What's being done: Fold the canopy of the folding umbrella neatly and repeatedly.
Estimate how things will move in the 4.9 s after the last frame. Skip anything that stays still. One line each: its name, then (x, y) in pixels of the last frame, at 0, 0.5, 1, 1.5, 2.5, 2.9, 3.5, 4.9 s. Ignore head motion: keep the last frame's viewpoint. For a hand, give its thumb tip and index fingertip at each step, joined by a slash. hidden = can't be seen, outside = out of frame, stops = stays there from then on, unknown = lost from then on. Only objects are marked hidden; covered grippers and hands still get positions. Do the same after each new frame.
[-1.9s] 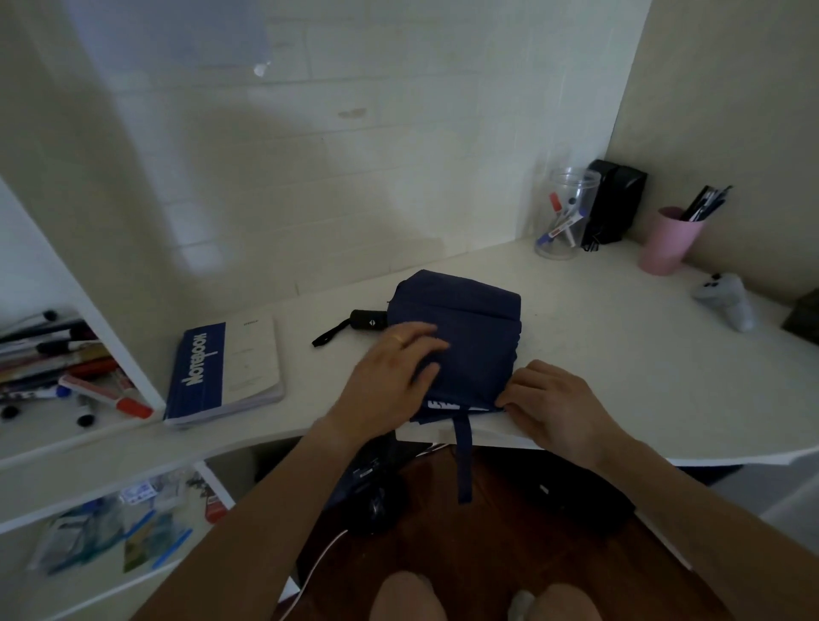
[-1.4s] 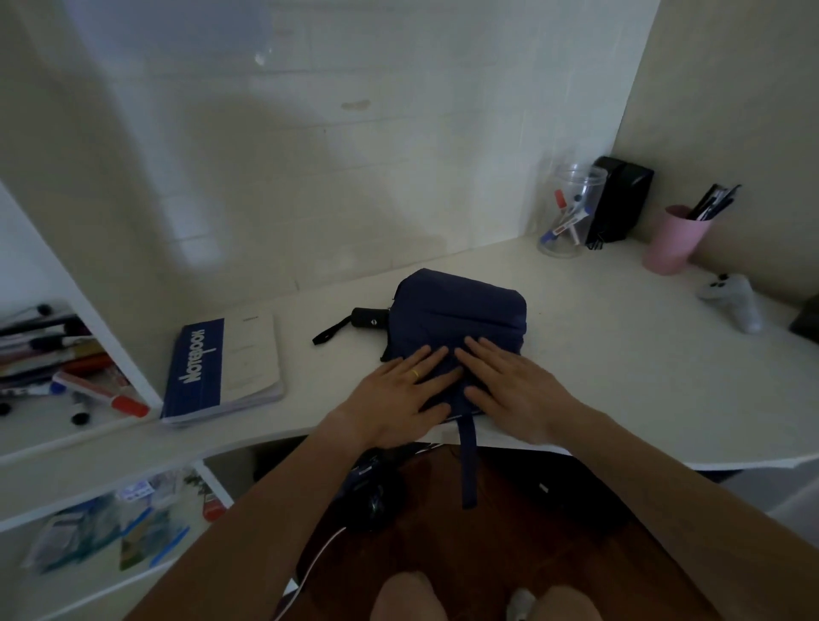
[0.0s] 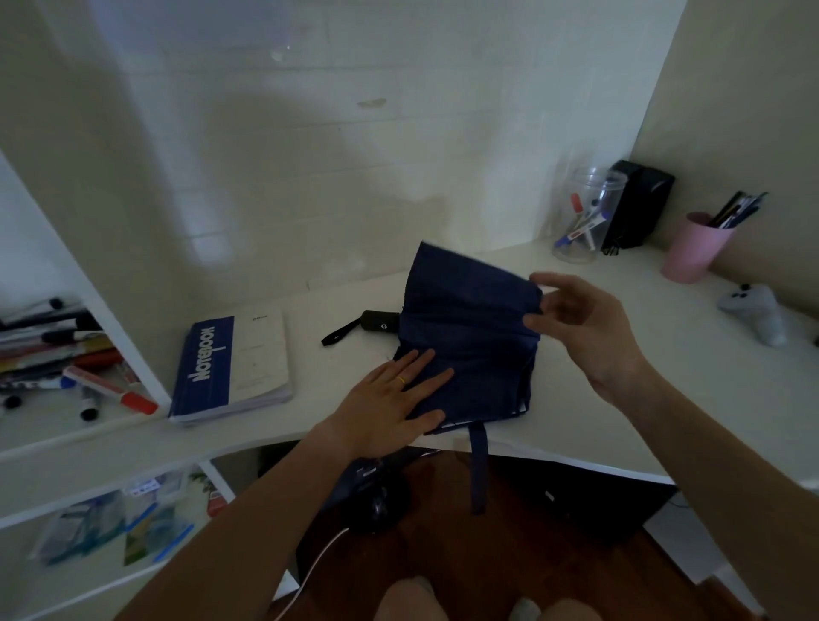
navy blue folding umbrella: (466, 341) (469, 354) (468, 354) (466, 358) (465, 351) (467, 351) (471, 346) (468, 366)
left hand: (440, 410)/(449, 366) (443, 411)/(433, 357) (424, 389)/(432, 378) (425, 407)/(424, 382) (442, 412)/(444, 365) (442, 413)/(443, 364) (447, 411)/(459, 372) (423, 352)/(427, 359)
right hand: (526, 326)/(531, 284) (537, 417)/(512, 386) (524, 416)/(514, 389) (533, 430)/(521, 421) (487, 411)/(483, 358) (504, 305)/(513, 292) (523, 295)/(521, 265) (521, 360)/(521, 356)

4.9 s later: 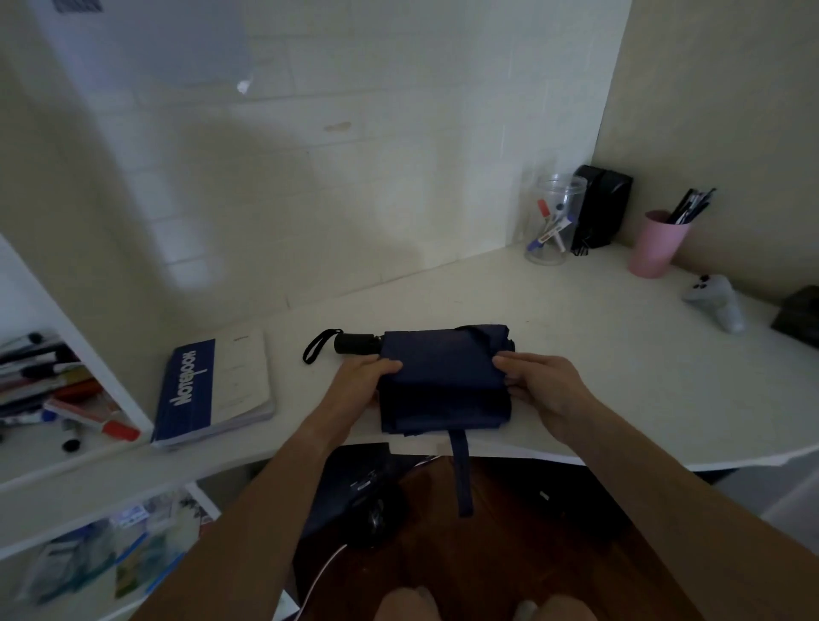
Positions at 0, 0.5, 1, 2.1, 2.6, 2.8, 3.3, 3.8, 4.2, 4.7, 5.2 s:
navy blue folding umbrella: (443, 371) (446, 374) (447, 374) (449, 385) (451, 385) (447, 379) (450, 383) (449, 378) (455, 373) (455, 357) (468, 354)
left hand: (398, 361)/(403, 367) (398, 361)/(407, 378) (416, 362)/(422, 374) (406, 414)/(390, 395) (434, 438)/(458, 394) (430, 436)/(454, 395) (435, 436)/(449, 399) (443, 429)/(454, 398) (444, 388)/(452, 376) (450, 415)/(453, 374) (468, 366)/(455, 364)
right hand: (493, 362)/(494, 358) (502, 358)/(494, 370) (492, 387)/(484, 376) (516, 428)/(510, 430) (494, 418)/(479, 404) (477, 437)/(468, 391) (474, 355)/(488, 367) (483, 348)/(483, 338) (491, 434)/(490, 413) (485, 411)/(474, 368) (489, 411)/(478, 367)

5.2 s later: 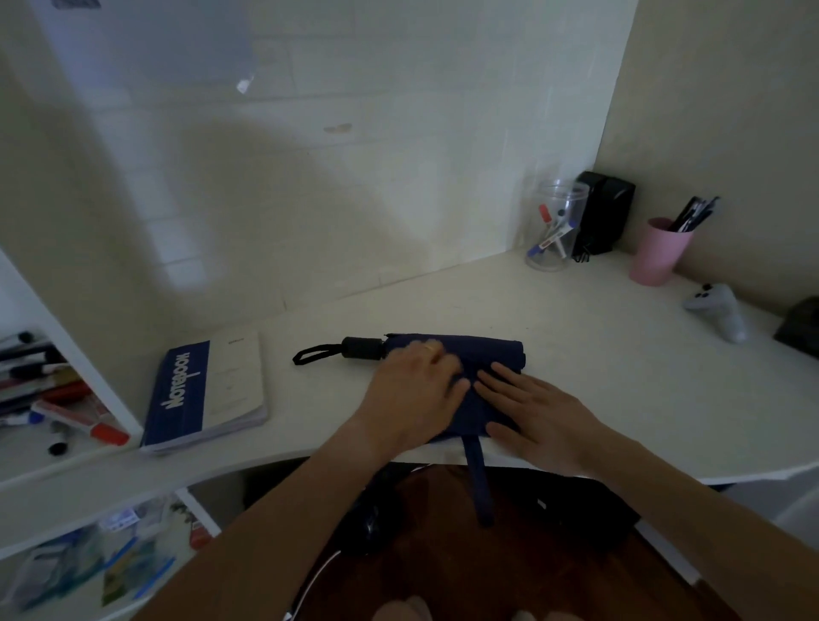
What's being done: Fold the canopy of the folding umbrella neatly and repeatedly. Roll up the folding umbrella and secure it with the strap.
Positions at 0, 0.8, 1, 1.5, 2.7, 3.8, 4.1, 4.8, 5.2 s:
navy blue folding umbrella: (466, 361) (452, 367) (450, 370) (450, 383) (455, 390) (477, 405) (494, 405) (497, 414) (506, 410)
left hand: (466, 374)/(453, 372) (463, 431)/(479, 397) (459, 439)/(479, 408) (417, 382)/(413, 356) (413, 401)/(408, 374) (469, 418)/(461, 387) (485, 425)/(479, 394) (482, 421)/(492, 411) (490, 416)/(500, 373)
right hand: (487, 420)/(476, 374) (479, 369)/(475, 351) (481, 371)/(480, 354) (488, 375)/(486, 361) (512, 397)/(508, 384) (504, 498)/(522, 452) (520, 490)/(505, 465) (519, 417)/(516, 360) (525, 413)/(514, 389)

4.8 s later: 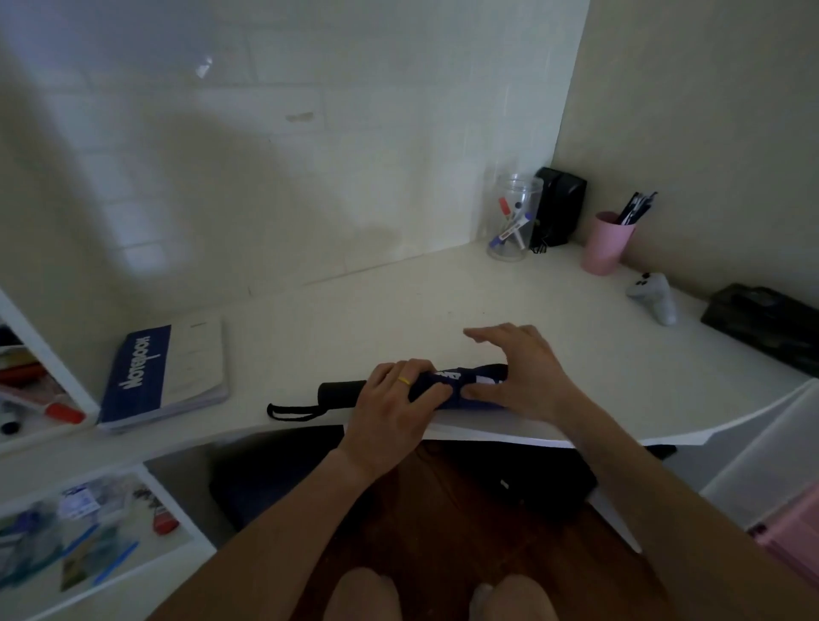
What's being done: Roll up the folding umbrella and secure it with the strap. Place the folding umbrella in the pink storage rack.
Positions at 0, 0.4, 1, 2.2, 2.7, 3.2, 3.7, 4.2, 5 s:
navy blue folding umbrella: (445, 387) (451, 381) (440, 307) (430, 300) (684, 453) outside outside outside outside
left hand: (431, 394)/(440, 384) (437, 388)/(445, 347) (467, 268)/(468, 278) (519, 295)/(516, 303) (620, 458)/(598, 437) outside outside outside outside
right hand: (464, 390)/(464, 338) (467, 383)/(459, 362) (424, 413)/(481, 324) (525, 398)/(472, 432) outside outside outside outside outside

